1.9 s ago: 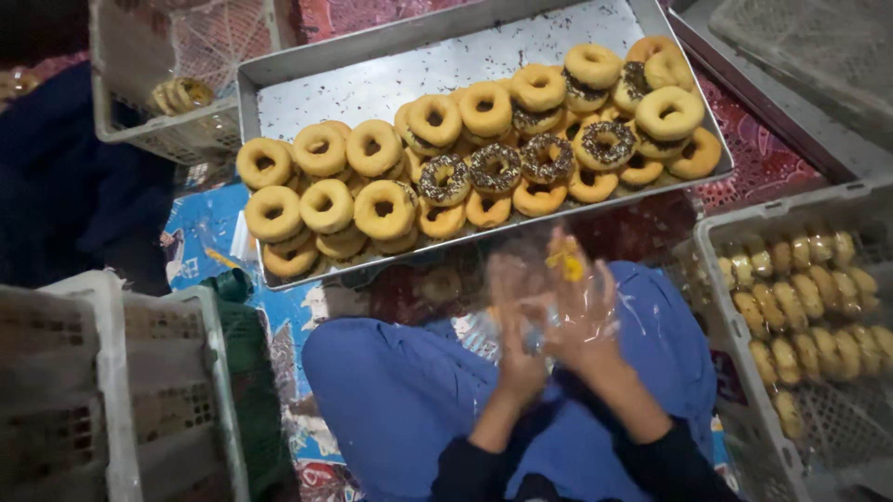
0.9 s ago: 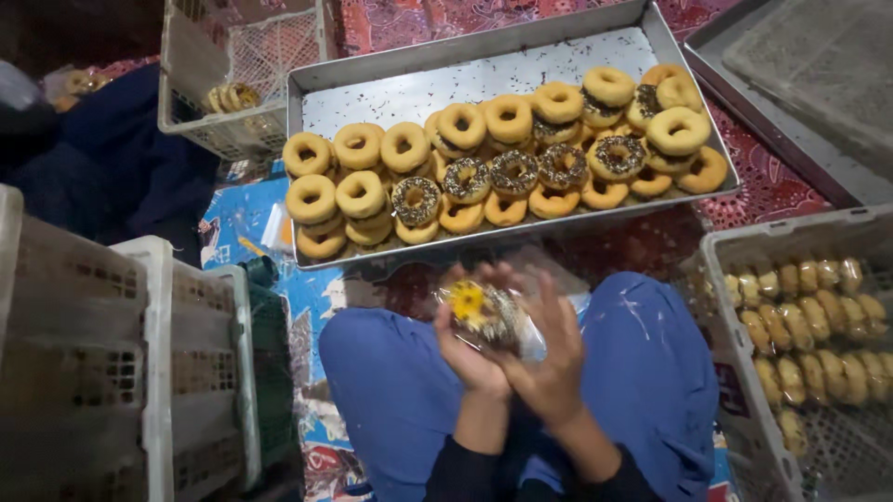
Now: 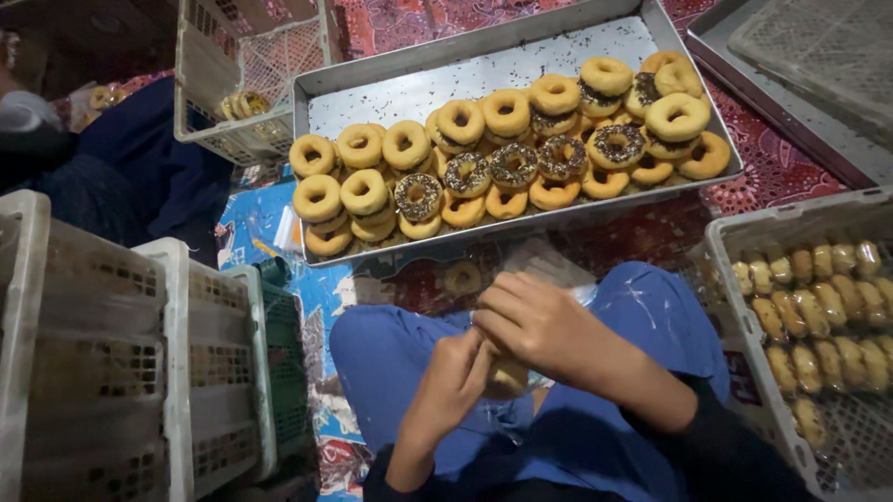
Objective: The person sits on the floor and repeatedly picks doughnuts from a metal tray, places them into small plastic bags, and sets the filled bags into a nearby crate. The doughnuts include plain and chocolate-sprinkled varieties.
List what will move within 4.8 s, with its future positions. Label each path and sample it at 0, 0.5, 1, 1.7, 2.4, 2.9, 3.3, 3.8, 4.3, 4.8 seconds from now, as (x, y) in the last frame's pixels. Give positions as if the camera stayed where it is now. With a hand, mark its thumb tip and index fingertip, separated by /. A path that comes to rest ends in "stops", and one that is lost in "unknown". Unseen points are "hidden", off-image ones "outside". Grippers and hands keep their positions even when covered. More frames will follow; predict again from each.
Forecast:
chocolate-sprinkled doughnut: (504, 374) (454, 313) (421, 345) (464, 287) stops
clear plastic bag with yellow logo: (501, 365) (455, 311) (421, 338) (461, 287) stops
chocolate-sprinkled doughnut: (363, 191) (363, 191) (363, 191) (363, 191) (363, 191) (348, 191) (407, 277) (443, 297) (523, 380) (436, 332)
clear plastic bag with yellow logo: hidden hidden hidden (530, 302) (551, 277) (328, 310) (363, 291) (453, 297) (519, 368) (427, 323)
left hand: (487, 344)/(488, 345) (412, 331)/(379, 296) (390, 310)/(394, 313) (444, 290)/(437, 288) (558, 319)/(555, 295) (292, 312)/(309, 305) (331, 293)/(345, 276) (418, 277)/(435, 252) (505, 339)/(509, 342) (411, 321)/(417, 306)
right hand: (502, 340)/(494, 314) (455, 346)/(465, 271) (444, 306)/(442, 312) (529, 300)/(542, 295) (536, 322)/(530, 283) (336, 205)/(366, 176) (424, 304)/(439, 249) (483, 333)/(480, 314) (505, 335)/(492, 308) (595, 266)/(601, 244)

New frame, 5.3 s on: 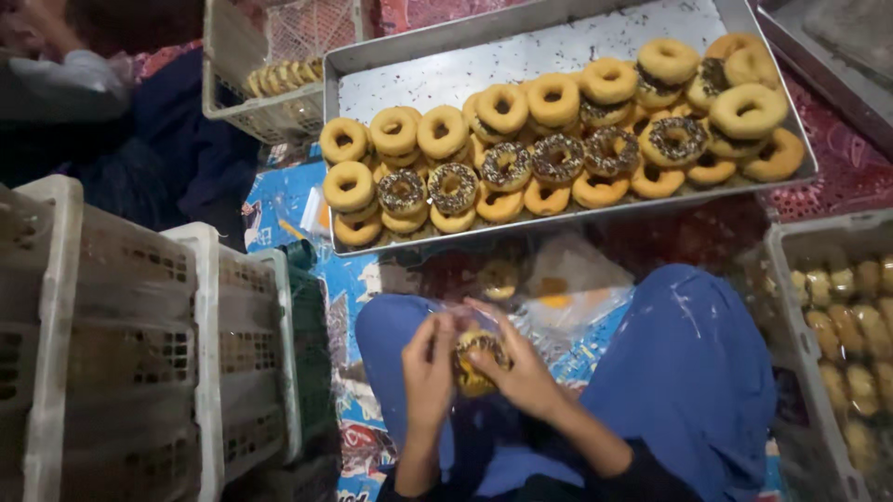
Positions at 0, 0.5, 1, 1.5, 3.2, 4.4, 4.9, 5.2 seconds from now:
chocolate-sprinkled doughnut: (498, 279) (498, 279) (575, 305) (657, 334) outside outside stops
clear plastic bag with yellow logo: (498, 279) (498, 279) (575, 305) (657, 334) outside outside stops
chocolate-sprinkled doughnut: (477, 361) (437, 353) (502, 299) (640, 374) outside outside stops
clear plastic bag with yellow logo: (473, 354) (438, 357) (502, 298) (641, 373) outside outside stops
bagged doughnut: hidden hidden hidden (659, 317) outside outside stops
clear plastic bag with yellow logo: hidden hidden hidden hidden hidden (555, 279) (584, 279) (671, 268)
left hand: (443, 320)/(448, 310) (411, 348)/(409, 355) (486, 281)/(475, 297) (659, 384)/(626, 288) unknown
right hand: (470, 348)/(473, 295) (461, 351)/(463, 357) (500, 283)/(524, 285) (621, 370)/(674, 302) outside (559, 272)/(564, 259) (594, 300)/(583, 282) (643, 283)/(644, 230)

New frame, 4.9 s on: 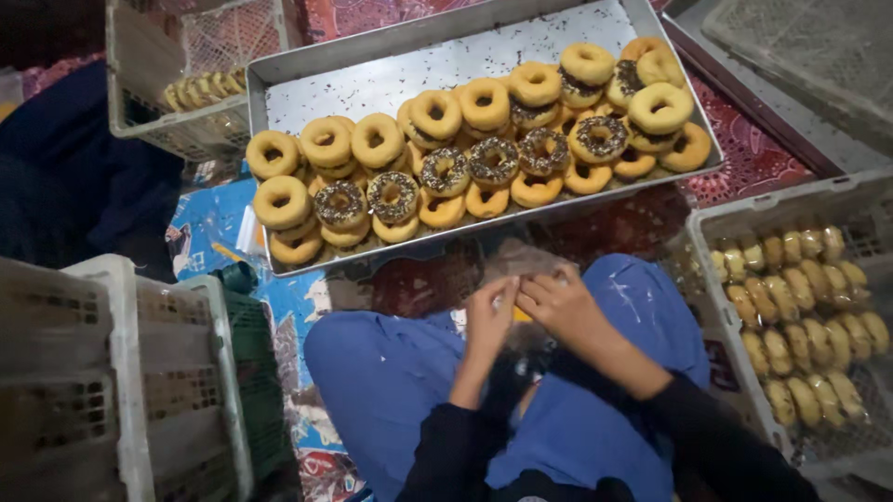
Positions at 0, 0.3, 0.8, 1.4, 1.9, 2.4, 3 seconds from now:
chocolate-sprinkled doughnut: (660, 107) (660, 107) (660, 107) (648, 117) (491, 328) (450, 326) (452, 329)
clear plastic bag with yellow logo: (522, 286) (598, 270) (504, 294) (435, 312) (438, 305) (423, 325) (435, 325)
left hand: (516, 282)/(511, 269) (548, 336)/(564, 324) (453, 284)/(466, 246) (369, 289)/(389, 274) (401, 290)/(419, 275) (372, 317)/(385, 288) (385, 302)/(380, 284)
right hand: (534, 306)/(522, 289) (575, 287)/(570, 236) (489, 332)/(483, 293) (625, 128)/(669, 92) (508, 361)/(521, 318) (480, 352)/(484, 304) (484, 341)/(483, 300)

